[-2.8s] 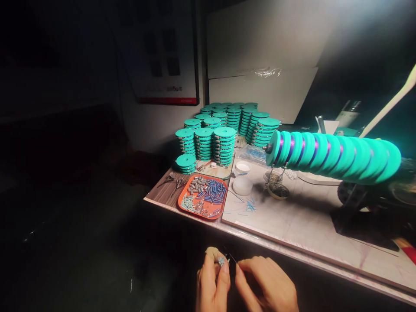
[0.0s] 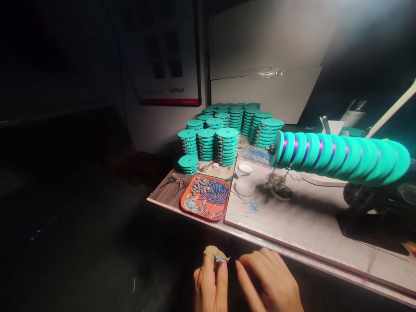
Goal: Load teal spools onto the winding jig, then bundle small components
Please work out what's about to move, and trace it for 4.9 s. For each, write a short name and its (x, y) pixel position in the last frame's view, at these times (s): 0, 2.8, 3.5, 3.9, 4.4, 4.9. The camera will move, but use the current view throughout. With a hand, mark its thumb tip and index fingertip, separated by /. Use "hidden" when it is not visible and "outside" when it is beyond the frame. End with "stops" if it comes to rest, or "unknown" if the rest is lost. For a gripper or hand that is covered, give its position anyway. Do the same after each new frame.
bundle of small blue and metal components: (220, 258) hidden (196, 245) (197, 249) stops
left hand: (226, 269)/(219, 256) (199, 195)/(197, 199) (225, 256)/(215, 246) (227, 259)/(214, 249) stops

